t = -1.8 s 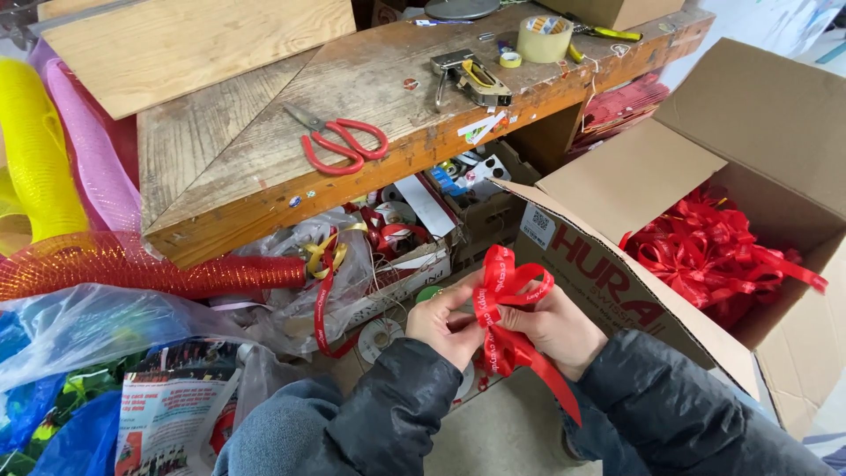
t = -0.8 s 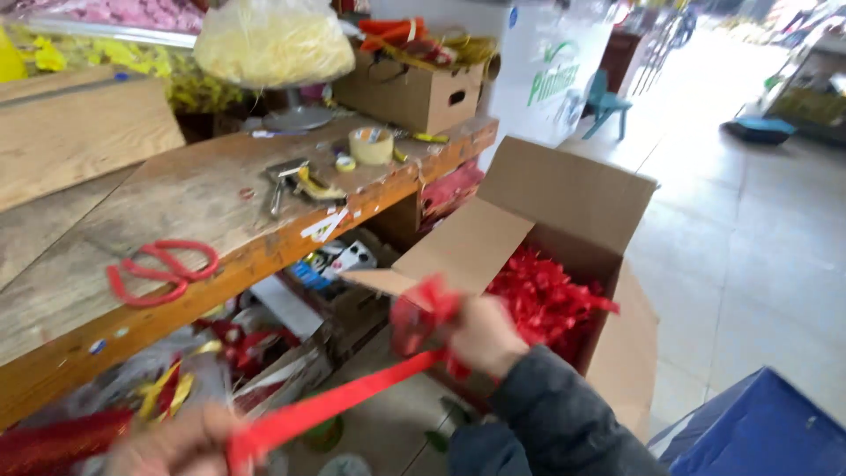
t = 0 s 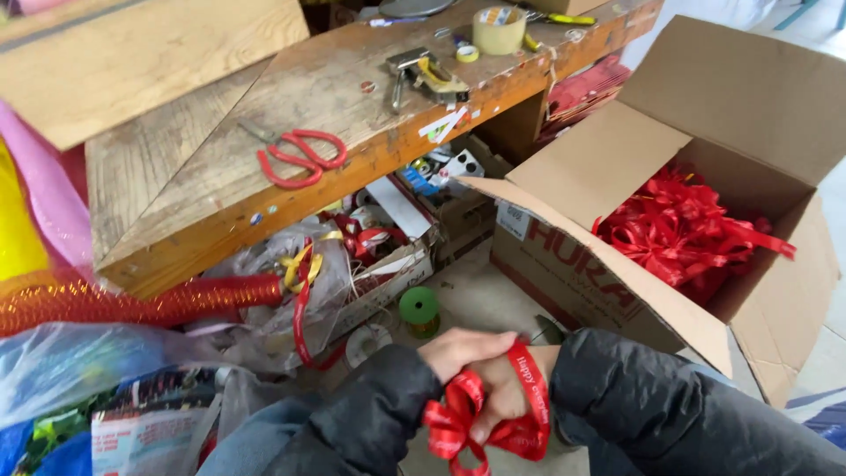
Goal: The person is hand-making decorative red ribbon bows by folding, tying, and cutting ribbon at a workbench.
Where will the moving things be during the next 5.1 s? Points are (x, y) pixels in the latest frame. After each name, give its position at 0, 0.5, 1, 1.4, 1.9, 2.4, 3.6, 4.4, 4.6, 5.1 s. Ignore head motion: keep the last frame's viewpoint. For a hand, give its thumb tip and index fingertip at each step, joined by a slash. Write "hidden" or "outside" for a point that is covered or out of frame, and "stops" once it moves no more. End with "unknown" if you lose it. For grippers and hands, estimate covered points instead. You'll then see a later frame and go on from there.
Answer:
red ribbon bow: (473, 423) (481, 300) (494, 284) (495, 282) (492, 286) (477, 302) (455, 301) (456, 304) (464, 300) (448, 311)
left hand: (515, 338)/(512, 357) (406, 267)/(385, 260) (445, 304)/(434, 270) (453, 309)/(439, 267) (457, 306)/(441, 264) (460, 306)/(457, 276) (464, 290)/(460, 296) (465, 309)/(452, 299) (472, 314)/(458, 303) (464, 321)/(449, 304)
right hand: (466, 402)/(459, 386) (463, 301)/(466, 294) (476, 288)/(472, 268) (478, 290)/(472, 267) (473, 292)/(470, 269) (445, 304)/(450, 296) (440, 304)/(451, 299) (436, 315)/(442, 298) (440, 300)/(450, 297) (429, 298)/(439, 282)

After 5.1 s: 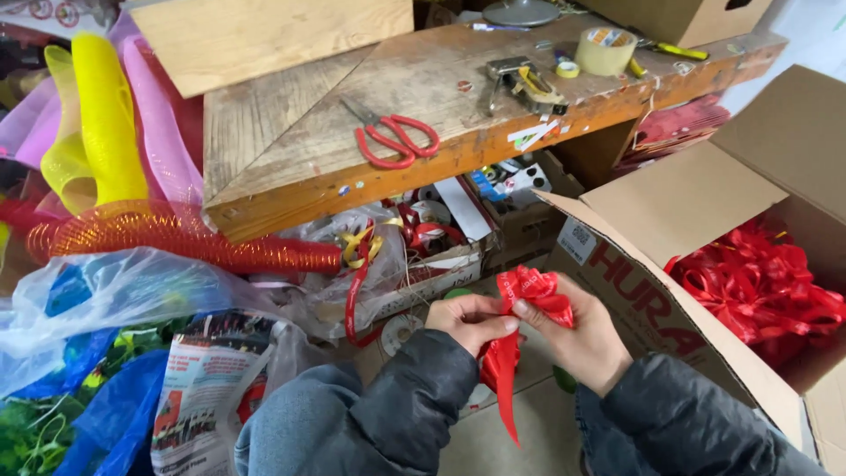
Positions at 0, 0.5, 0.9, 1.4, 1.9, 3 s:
red ribbon bow: (516, 315) (378, 266) (386, 280) (346, 253) (286, 239) (303, 230)
red-handled scissors: (389, 136) (389, 136) (389, 136) (389, 136) (389, 136) (480, 392)
gold twist tie: hidden hidden hidden (415, 258) (336, 277) hidden
left hand: (531, 327)/(516, 308) (400, 270)/(388, 257) (388, 279)/(389, 267) (354, 255)/(358, 251) (296, 238)/(295, 233) (311, 232)/(313, 223)
right hand: (501, 298)/(512, 285) (515, 297)/(519, 292) (451, 347)/(451, 346) (441, 282)/(436, 280) (437, 284)/(429, 274) (481, 394)/(477, 394)

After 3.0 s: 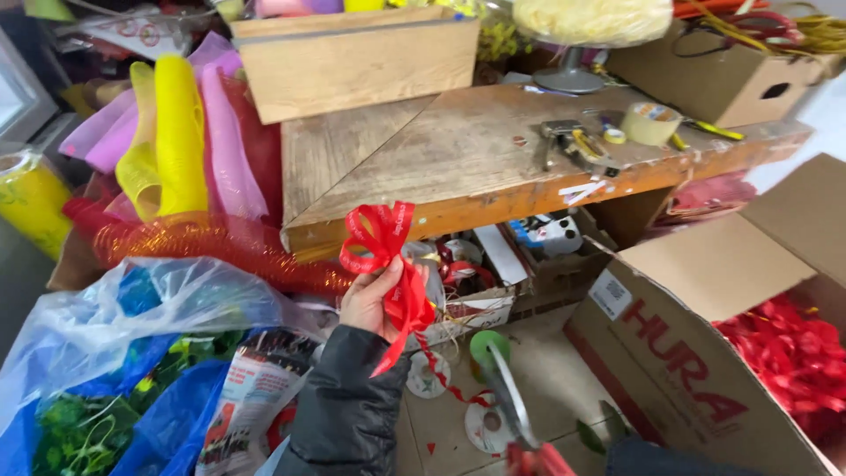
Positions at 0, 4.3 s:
red-handled scissors: (526, 443) (459, 180)

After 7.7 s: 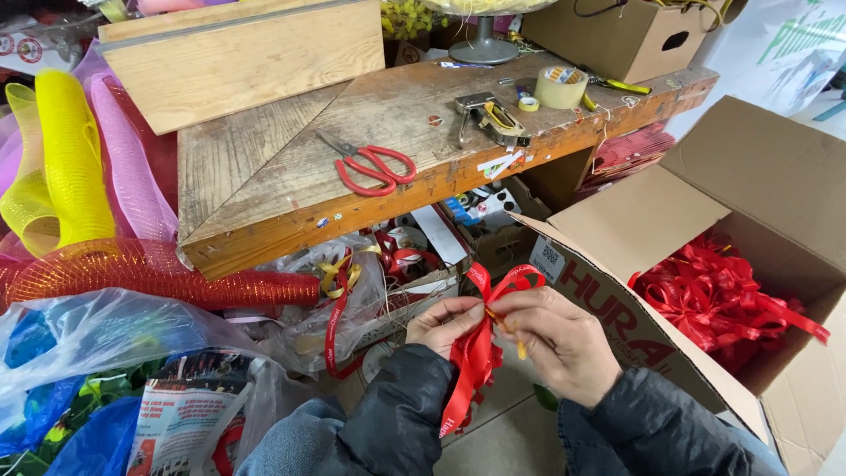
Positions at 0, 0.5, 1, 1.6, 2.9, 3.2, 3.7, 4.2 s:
red ribbon bow: (485, 321) (488, 319) (511, 291) (517, 301) (498, 321) (500, 321) (507, 314) (499, 310)
gold twist tie: (505, 329) (506, 296) hidden hidden (503, 334) (507, 331) (510, 316) (495, 314)
left hand: (479, 312)/(478, 302) (483, 311)/(480, 302) (500, 328)/(510, 322) (494, 323)/(501, 311) (489, 321)/(488, 310) (495, 322)/(495, 313) (496, 322)/(496, 314) (494, 324)/(487, 311)
right hand: (511, 329)/(503, 334) (508, 318)/(507, 318) (523, 304)/(521, 309) (524, 310)/(522, 310) (509, 322)/(497, 315) (514, 319)/(503, 318) (519, 314)/(524, 333) (502, 316)/(520, 283)

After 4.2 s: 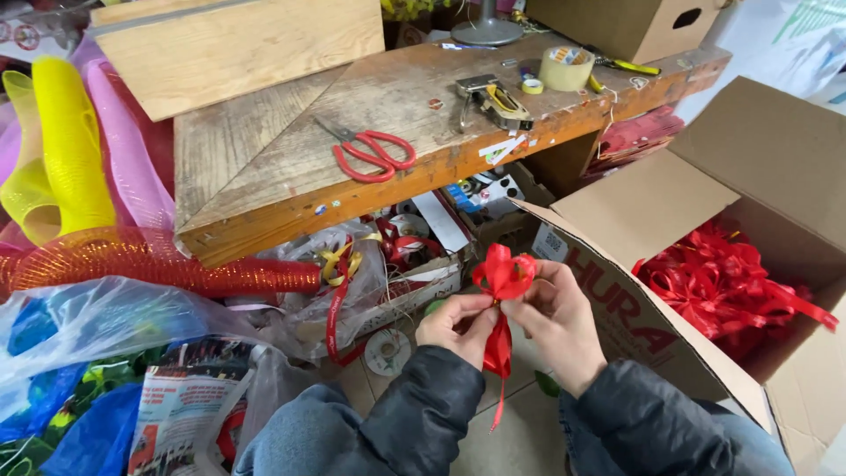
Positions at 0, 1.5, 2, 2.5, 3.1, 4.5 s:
red ribbon bow: (501, 297) hidden hidden (498, 291) (514, 304) (529, 335)
right hand: (504, 304)/(522, 271) (679, 289)/(676, 300) (664, 289)/(662, 299) (661, 304)/(669, 312) (544, 293)/(533, 288) (558, 294)/(539, 288)

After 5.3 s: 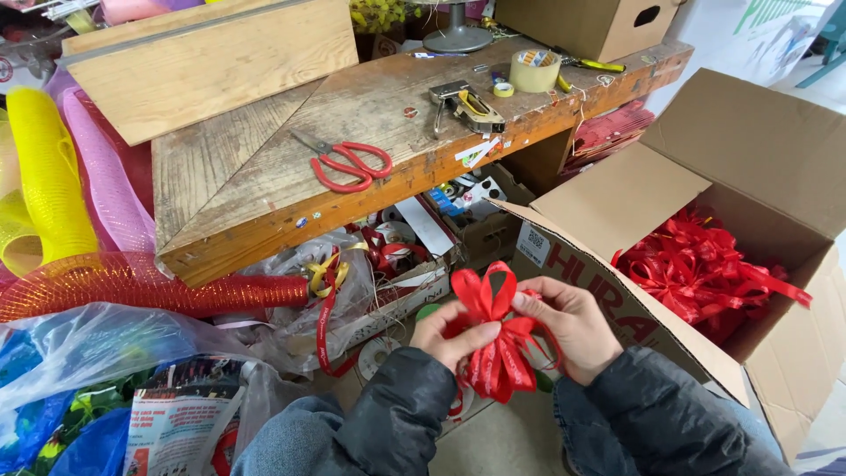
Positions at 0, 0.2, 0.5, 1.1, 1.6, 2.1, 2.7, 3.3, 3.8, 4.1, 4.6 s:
red ribbon bow: (494, 331) (487, 326) (480, 321) (485, 329) (502, 314) (503, 314) (494, 321) (499, 322) (508, 320) (539, 293) (492, 329)
gold twist tie: hidden (487, 322) (485, 324) (482, 329) (502, 312) (501, 313) hidden hidden (509, 318) (540, 291) hidden
left hand: (509, 323)/(489, 307) (491, 316)/(474, 311) (482, 314)/(468, 310) (485, 312)/(471, 310) (495, 333)/(483, 310) (475, 324)/(475, 307) (501, 335)/(483, 313) (502, 334)/(489, 319) (492, 350)/(473, 295) (466, 357)/(465, 303) (476, 322)/(470, 311)
right hand: (505, 296)/(503, 291) (500, 299)/(498, 300) (495, 316)/(499, 292) (503, 323)/(504, 316) (516, 292)/(516, 285) (496, 310)/(506, 293) (493, 321)/(498, 294) (494, 308)/(499, 311) (509, 296)/(516, 297) (562, 262)/(558, 265) (481, 308)/(489, 306)

